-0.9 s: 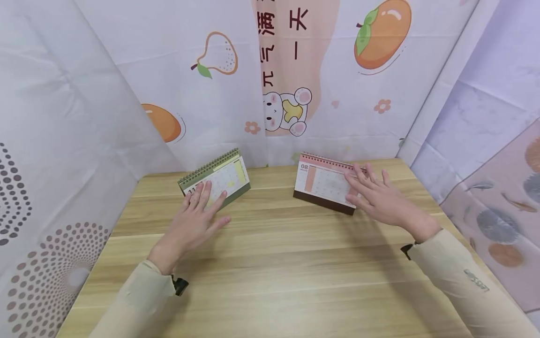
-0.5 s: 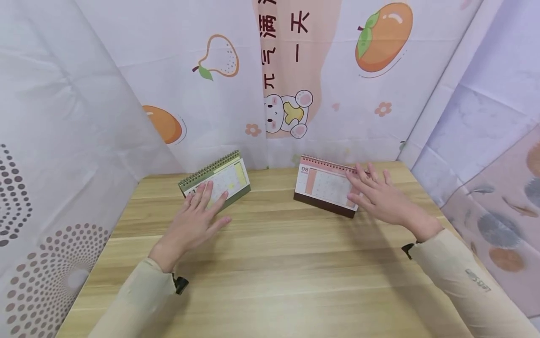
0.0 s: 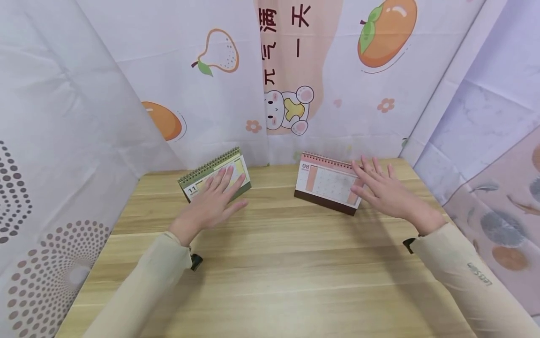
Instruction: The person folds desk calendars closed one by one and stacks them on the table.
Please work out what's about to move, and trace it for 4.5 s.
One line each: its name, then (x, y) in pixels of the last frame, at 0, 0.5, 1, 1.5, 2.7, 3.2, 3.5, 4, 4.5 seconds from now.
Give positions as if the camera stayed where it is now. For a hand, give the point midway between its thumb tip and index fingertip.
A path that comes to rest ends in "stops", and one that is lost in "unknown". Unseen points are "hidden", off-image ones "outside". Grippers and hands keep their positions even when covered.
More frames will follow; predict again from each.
left hand: (242, 189) (255, 175) (259, 168) (280, 167) (306, 150) (303, 152) (303, 154) (310, 157) (310, 158)
right hand: (354, 175) (358, 169) (365, 163) (375, 170) (367, 172) (367, 171) (364, 172) (367, 171) (365, 168)

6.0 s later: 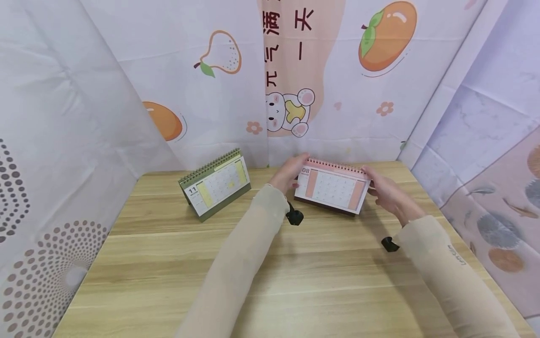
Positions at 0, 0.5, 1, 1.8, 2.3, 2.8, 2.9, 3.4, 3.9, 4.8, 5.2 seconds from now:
brown and pink desk calendar: (332, 187) (332, 186) (331, 186) (331, 185) (332, 183) (332, 183) (332, 183) (333, 183) (333, 182) (335, 176) (335, 175)

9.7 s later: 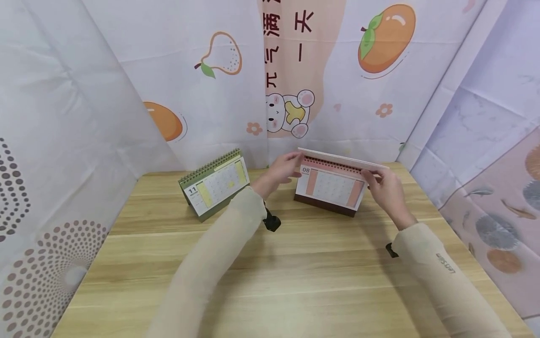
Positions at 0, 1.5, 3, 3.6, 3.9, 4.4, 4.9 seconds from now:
left hand: (303, 154) (298, 176) (296, 189) (297, 189) (297, 185) (302, 182) (300, 182)
right hand: (364, 171) (374, 189) (364, 200) (363, 201) (363, 200) (357, 202) (355, 207)

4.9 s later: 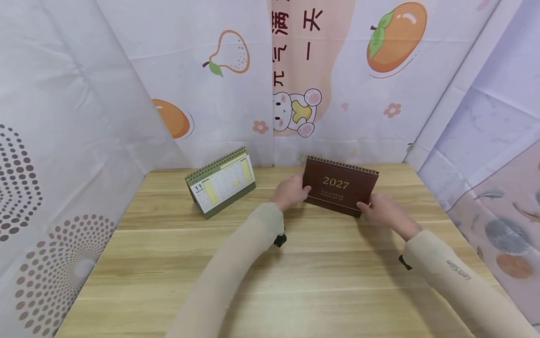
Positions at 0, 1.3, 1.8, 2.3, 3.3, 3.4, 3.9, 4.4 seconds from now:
brown and pink desk calendar: (337, 187) (333, 187) (315, 184) (296, 187) (287, 194) (287, 195) (287, 202) (287, 203)
left hand: (306, 181) (301, 195) (285, 201) (262, 211) (246, 216) (246, 216) (246, 214) (249, 210)
right hand: (361, 207) (357, 213) (347, 209) (332, 210) (326, 211) stops

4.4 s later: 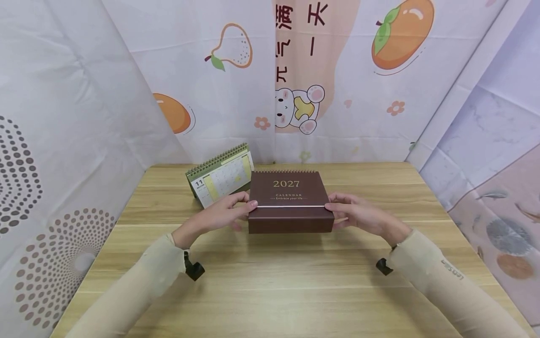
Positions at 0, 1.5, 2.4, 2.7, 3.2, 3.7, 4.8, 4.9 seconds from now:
brown and pink desk calendar: (289, 201) (290, 206) (295, 207) (294, 207) (293, 211) stops
left hand: (250, 208) (263, 210) (268, 214) (268, 213) (268, 218) (266, 217) stops
right hand: (325, 209) (323, 201) (323, 204) (321, 204) (318, 208) (315, 210) (311, 215) (311, 215)

